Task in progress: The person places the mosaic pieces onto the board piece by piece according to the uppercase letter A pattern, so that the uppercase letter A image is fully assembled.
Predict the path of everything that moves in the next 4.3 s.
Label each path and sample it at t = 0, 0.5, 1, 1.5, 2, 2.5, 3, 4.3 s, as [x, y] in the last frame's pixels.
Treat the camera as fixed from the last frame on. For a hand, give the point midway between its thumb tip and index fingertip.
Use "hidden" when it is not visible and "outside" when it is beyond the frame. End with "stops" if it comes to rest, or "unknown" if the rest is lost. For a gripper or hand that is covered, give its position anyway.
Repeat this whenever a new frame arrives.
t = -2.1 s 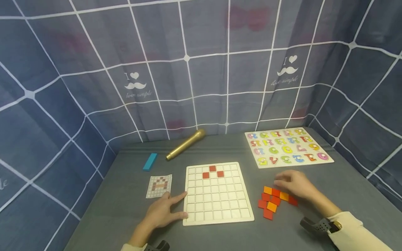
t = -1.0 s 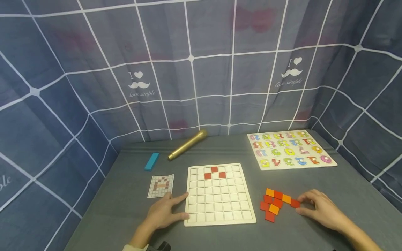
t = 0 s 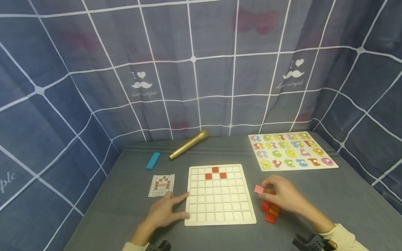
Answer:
red square mosaic tile: [259, 189] [224, 185] [219, 187] [210, 185] [204, 183] stops
right hand: [261, 194] [225, 189] [219, 191] [211, 188] [204, 186] stops

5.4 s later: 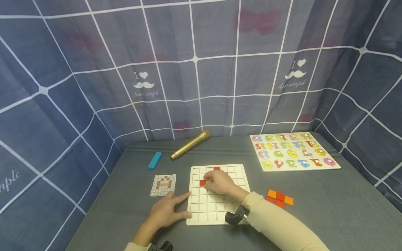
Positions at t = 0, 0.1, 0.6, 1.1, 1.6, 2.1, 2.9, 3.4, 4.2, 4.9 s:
red square mosaic tile: [280, 197] [280, 197] [280, 197] [280, 197] [280, 197] [280, 197] [279, 195] [280, 191] [281, 186] [282, 187]
right hand: [203, 185] [202, 185] [203, 186] [219, 173] [258, 183] [287, 194] [280, 199] [280, 195] [284, 192] [285, 193]

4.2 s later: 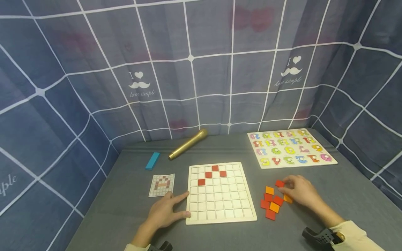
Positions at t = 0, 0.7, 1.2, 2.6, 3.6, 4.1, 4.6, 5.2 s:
red square mosaic tile: [280, 183] [280, 184] [278, 184] [240, 180] [203, 190] stops
right hand: [282, 189] [284, 190] [281, 189] [241, 184] [204, 193] stops

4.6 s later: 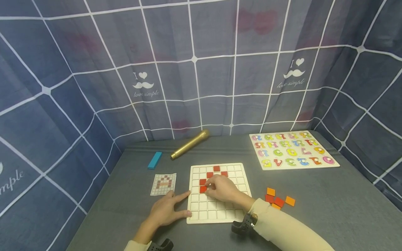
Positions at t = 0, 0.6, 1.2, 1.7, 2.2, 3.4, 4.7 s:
right hand: [204, 191] [204, 191] [202, 192] [222, 184] [281, 196] [263, 209] [261, 205]

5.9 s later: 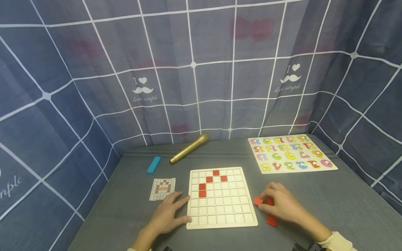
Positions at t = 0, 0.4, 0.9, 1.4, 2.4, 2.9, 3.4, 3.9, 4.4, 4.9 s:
red square mosaic tile: [258, 201] [253, 200] [234, 195] [210, 198] [202, 201] stops
right hand: [260, 207] [254, 205] [235, 200] [211, 201] [203, 204] [202, 204] [202, 204] [202, 205] [242, 192] [279, 206]

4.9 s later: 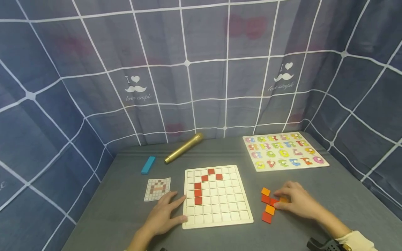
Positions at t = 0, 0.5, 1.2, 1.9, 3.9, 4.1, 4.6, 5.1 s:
red square mosaic tile: [274, 202] [275, 201] [275, 191] [244, 181] [228, 182] stops
right hand: [273, 203] [274, 206] [278, 196] [245, 186] [230, 186] stops

